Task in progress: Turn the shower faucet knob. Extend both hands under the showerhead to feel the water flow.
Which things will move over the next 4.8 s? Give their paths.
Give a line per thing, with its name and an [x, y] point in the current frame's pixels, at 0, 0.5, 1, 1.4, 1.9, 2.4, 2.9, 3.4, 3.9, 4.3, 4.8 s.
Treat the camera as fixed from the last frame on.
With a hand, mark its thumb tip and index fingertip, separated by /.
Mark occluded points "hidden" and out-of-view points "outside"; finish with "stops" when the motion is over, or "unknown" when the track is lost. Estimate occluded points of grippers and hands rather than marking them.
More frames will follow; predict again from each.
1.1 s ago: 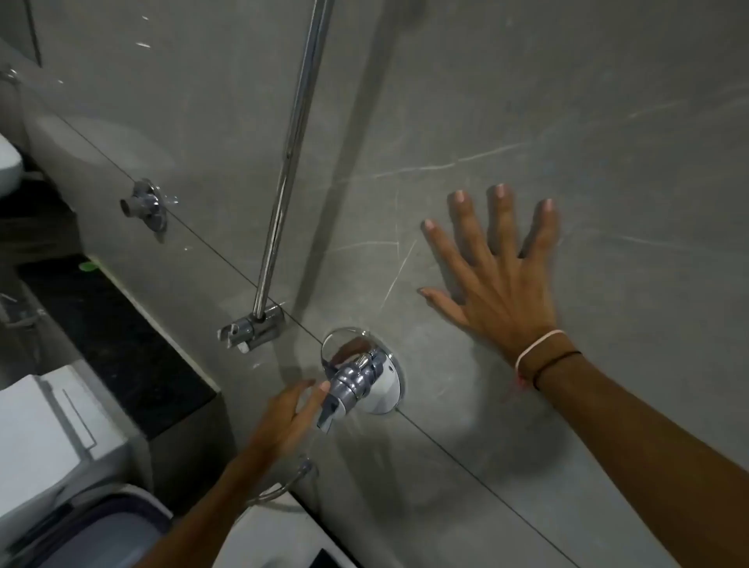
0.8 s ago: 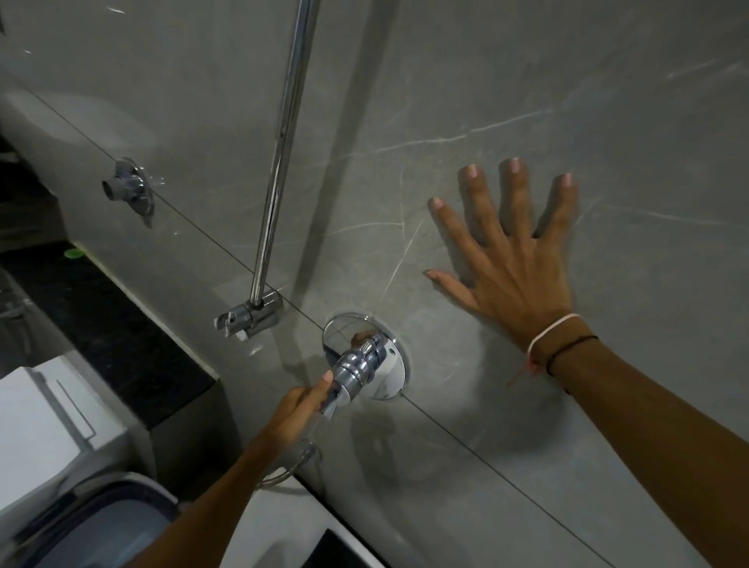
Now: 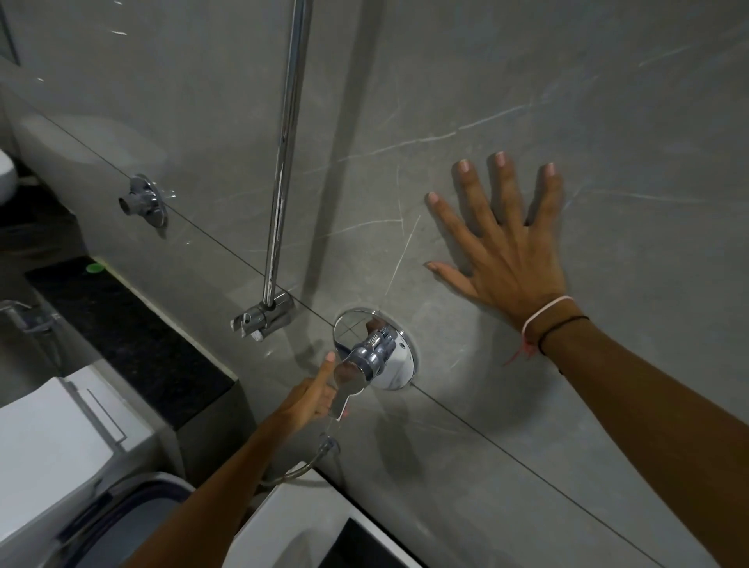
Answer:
chrome shower faucet knob: [362, 363] [368, 355] [372, 359] [374, 357] [380, 362] [399, 393] [399, 393] hidden hidden hidden hidden
left hand: [336, 355]/[337, 393] [383, 338]/[397, 337] [418, 399]/[397, 340] [416, 424]/[393, 353] [418, 415]/[397, 346] [374, 370]/[348, 283] unknown
right hand: [432, 260]/[441, 182] [433, 260]/[441, 185] [433, 259]/[442, 183] [433, 260]/[443, 183] [436, 260]/[443, 182] [429, 224]/[450, 124] outside unknown

